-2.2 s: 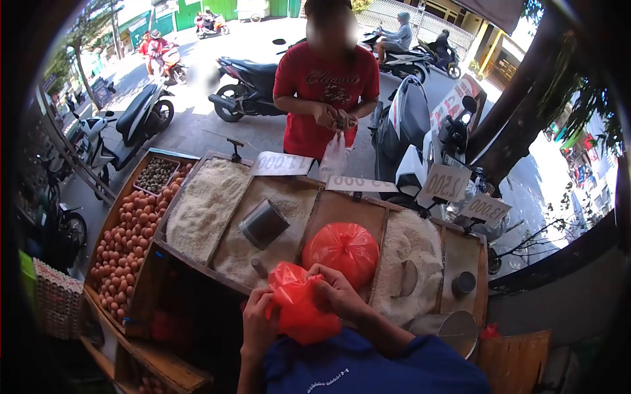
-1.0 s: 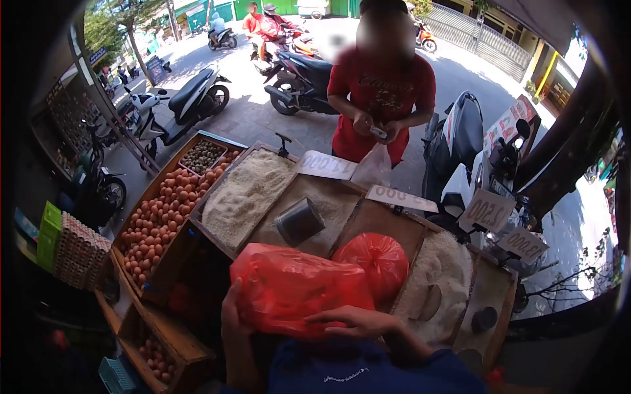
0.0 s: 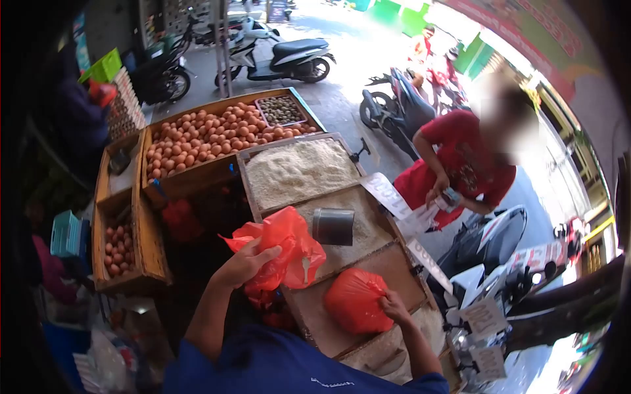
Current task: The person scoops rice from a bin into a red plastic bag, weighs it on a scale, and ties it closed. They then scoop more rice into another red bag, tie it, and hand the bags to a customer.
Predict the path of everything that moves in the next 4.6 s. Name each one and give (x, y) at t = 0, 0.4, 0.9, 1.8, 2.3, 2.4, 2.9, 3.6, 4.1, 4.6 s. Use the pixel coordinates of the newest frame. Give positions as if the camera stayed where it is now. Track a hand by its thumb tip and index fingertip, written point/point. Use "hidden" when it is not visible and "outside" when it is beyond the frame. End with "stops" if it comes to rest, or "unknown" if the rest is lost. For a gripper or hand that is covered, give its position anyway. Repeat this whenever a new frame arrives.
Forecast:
empty red plastic bag: (281, 248) (311, 238) (401, 279) (406, 253) (390, 276) (389, 276) (369, 292) (384, 294) (356, 301) hidden
tied red bag of rice: (359, 300) (382, 309) (373, 352) (358, 353) (352, 359) (351, 358) (344, 353) (369, 293) (356, 304) hidden
folded banknotes: (450, 198) (450, 198) (450, 198) (450, 198) (450, 198) (450, 198) (450, 198) (450, 198) (427, 216) hidden
left hand: (273, 242)/(279, 236) (344, 232)/(342, 236) (403, 329)/(411, 306) (395, 250)/(401, 243) (363, 295)/(370, 286) (357, 282)/(363, 274) (362, 327)/(366, 323) (355, 306)/(362, 306) (265, 274)/(272, 272) (142, 320)/(146, 314)
right hand: (381, 299)/(376, 297) (417, 317)/(413, 306) (425, 350)/(430, 337) (417, 352)/(425, 349) (417, 360)/(426, 356) (414, 360)/(425, 357) (425, 353)/(433, 343) (394, 299)/(391, 297) (429, 219)/(424, 221) (203, 277)/(208, 267)

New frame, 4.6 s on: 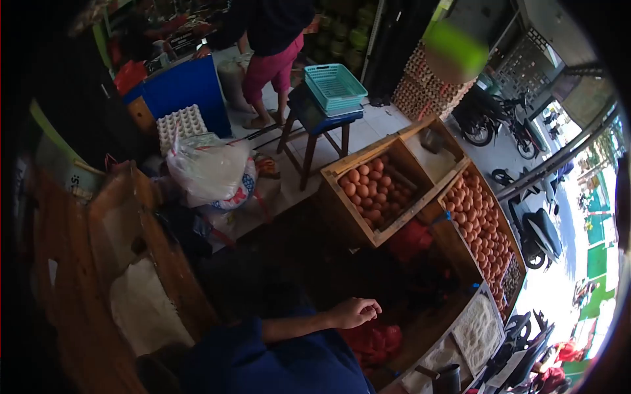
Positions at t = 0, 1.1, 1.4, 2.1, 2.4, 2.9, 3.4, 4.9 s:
folded banknotes: hidden (198, 79) (156, 56) (150, 64) (153, 61) (151, 59) hidden hidden
white sack with yellow print and red stripe: (209, 167) (209, 167) (209, 167) (209, 167) (209, 167) (209, 167) (209, 167) (190, 155)
left hand: (369, 306)/(373, 303) (184, 137)/(172, 131) (197, 154)/(184, 153) (198, 149)/(188, 150) unknown
right hand: (457, 377)/(461, 374) (210, 71)/(207, 79) (160, 63)/(159, 56) (146, 81)/(149, 66) (146, 74)/(151, 61) (142, 70)/(148, 59) (141, 73)/(141, 65) (213, 133)/(213, 134)

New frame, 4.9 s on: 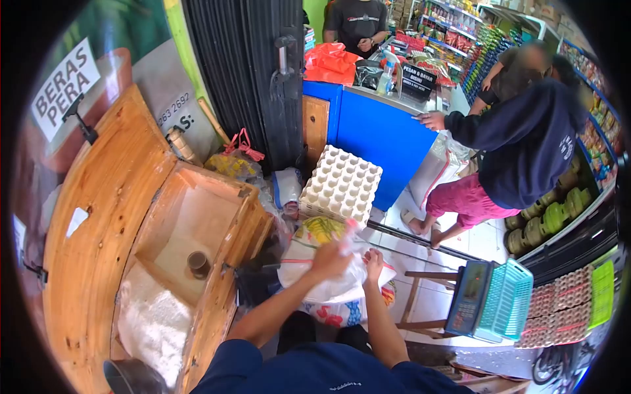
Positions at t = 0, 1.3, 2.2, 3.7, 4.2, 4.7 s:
white sack with yellow print and red stripe: (325, 264) (305, 285) (282, 374) (281, 334) stops
left hand: (352, 256)/(352, 249) (319, 335)/(319, 303) outside/(286, 382) (246, 369)/(249, 368) (236, 361)/(240, 361) (238, 375)/(236, 376)
right hand: (371, 253)/(370, 249) (309, 320)/(325, 313) (270, 392)/(275, 382) (326, 389)/(330, 387) outside outside

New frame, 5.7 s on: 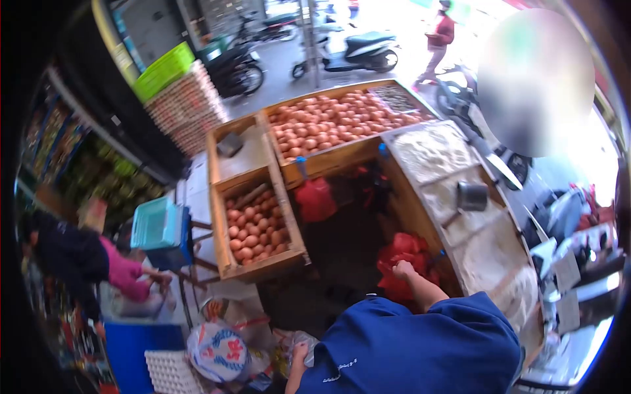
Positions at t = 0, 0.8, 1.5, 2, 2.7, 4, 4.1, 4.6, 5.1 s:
left hand: (306, 341)/(306, 341) (297, 264)/(265, 265) (298, 213)/(279, 217) (280, 234)/(266, 236) (293, 220)/(276, 223) (303, 207)/(286, 198) (295, 212)/(278, 204) (298, 219)/(280, 207) (400, 233)/(400, 218)
right hand: (393, 268)/(396, 270) (399, 280)/(401, 276) (427, 200)/(440, 191) (421, 204)/(435, 193) (420, 203)/(433, 195) (422, 202)/(437, 193) (423, 203)/(437, 191) (418, 283)/(422, 272) (557, 326)/(556, 322)

